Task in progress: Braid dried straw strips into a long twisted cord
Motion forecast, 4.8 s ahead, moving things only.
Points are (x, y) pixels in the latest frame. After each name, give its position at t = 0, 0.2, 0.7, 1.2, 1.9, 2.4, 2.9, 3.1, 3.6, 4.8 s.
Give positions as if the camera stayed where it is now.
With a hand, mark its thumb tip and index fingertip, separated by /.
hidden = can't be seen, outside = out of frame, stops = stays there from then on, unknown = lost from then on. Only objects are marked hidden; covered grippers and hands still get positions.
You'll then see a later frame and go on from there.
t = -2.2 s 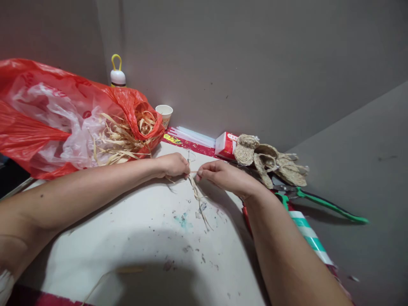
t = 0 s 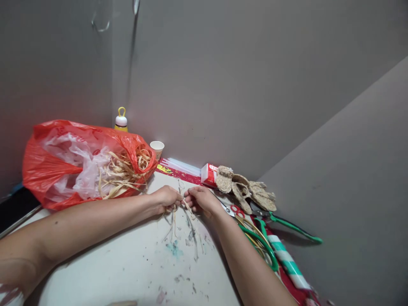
braided straw cord: (183, 201) (181, 198) (180, 193) (180, 194) (179, 199) (179, 192) (184, 221) (181, 203) (180, 202) (178, 199)
left hand: (186, 199)/(183, 202) (183, 200)/(182, 205) (185, 198)/(184, 202) (181, 200)/(182, 205) (175, 198)/(173, 203) (177, 209)/(178, 210) (187, 205)/(182, 211) (177, 193)/(179, 198) (176, 193)/(174, 198) (178, 202)/(176, 204)
right hand: (187, 189)/(187, 195) (179, 189)/(180, 202) (181, 188)/(186, 202) (181, 194)/(184, 207) (180, 201)/(184, 205) (179, 199)/(189, 200) unknown

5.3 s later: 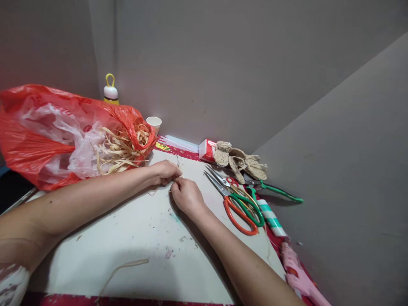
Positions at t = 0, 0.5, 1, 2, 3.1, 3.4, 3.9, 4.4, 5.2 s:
braided straw cord: (178, 173) (179, 176) (181, 177) (179, 173) (182, 182) (181, 177) (180, 175) (177, 177) (178, 178)
left hand: (181, 177)/(179, 176) (181, 174)/(181, 177) (182, 174)/(181, 176) (181, 175)/(179, 174) (181, 189)/(182, 191) (182, 198)/(182, 195) (181, 175)/(177, 179) (176, 179)/(172, 184) (130, 161)/(132, 168)
right hand: (175, 185)/(173, 190) (174, 209)/(182, 223) (210, 165)/(213, 170) (181, 173)/(189, 179) (179, 173)/(188, 180) (180, 173)/(185, 178) stops

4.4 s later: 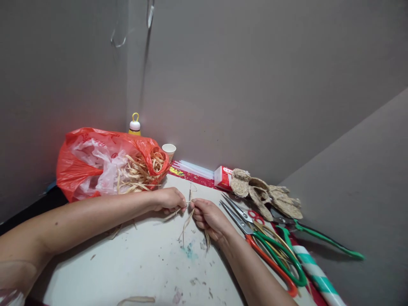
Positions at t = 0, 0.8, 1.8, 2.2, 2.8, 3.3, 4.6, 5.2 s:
dried straw strip: hidden (151, 190) (161, 184) (182, 224) (176, 212) (180, 207) (172, 227) (174, 235)
left hand: (190, 207)/(185, 211) (147, 184)/(148, 191) (160, 147)/(154, 149) (198, 204)/(191, 208) (195, 193)/(192, 193) (193, 193)/(194, 190) (193, 203)/(190, 204) (199, 205)/(191, 202)

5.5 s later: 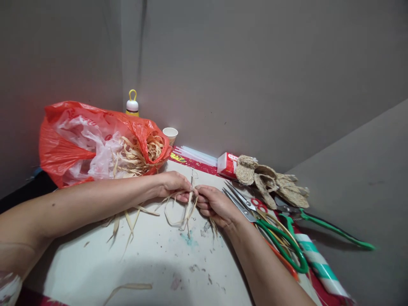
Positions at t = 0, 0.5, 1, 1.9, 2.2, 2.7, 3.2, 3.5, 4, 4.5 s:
dried straw strip: (172, 224) (174, 221) (179, 223) (192, 220) (182, 226) (182, 225) (194, 231) (199, 230) (196, 233) (196, 227)

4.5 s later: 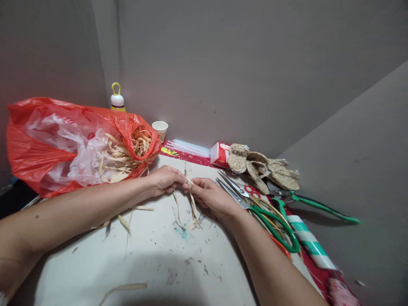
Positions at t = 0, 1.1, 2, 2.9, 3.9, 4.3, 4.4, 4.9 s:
right hand: (183, 186)/(189, 193) (186, 188)/(194, 199) (186, 197)/(183, 201) (185, 178)/(186, 188) (206, 173)/(209, 174) (187, 186)/(189, 189) (187, 186)/(189, 188) (187, 181)/(189, 184)

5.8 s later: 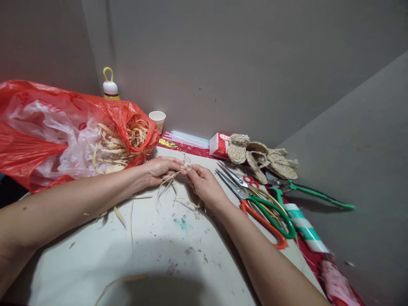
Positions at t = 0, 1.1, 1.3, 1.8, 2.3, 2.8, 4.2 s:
braided straw cord: (186, 169) (185, 170) (184, 172) (183, 174) (186, 174) (185, 174) (184, 180)
left hand: (185, 172)/(187, 167) (184, 171)/(188, 170) (182, 171)/(189, 172) (182, 182)/(187, 176) (185, 172)/(185, 176) (190, 177)/(187, 179) (184, 178)/(181, 181)
right hand: (185, 169)/(183, 177) (184, 170)/(190, 177) (184, 171)/(188, 178) (183, 176)/(194, 183) (186, 170)/(192, 178) (184, 172)/(192, 181) (186, 181)/(190, 187)

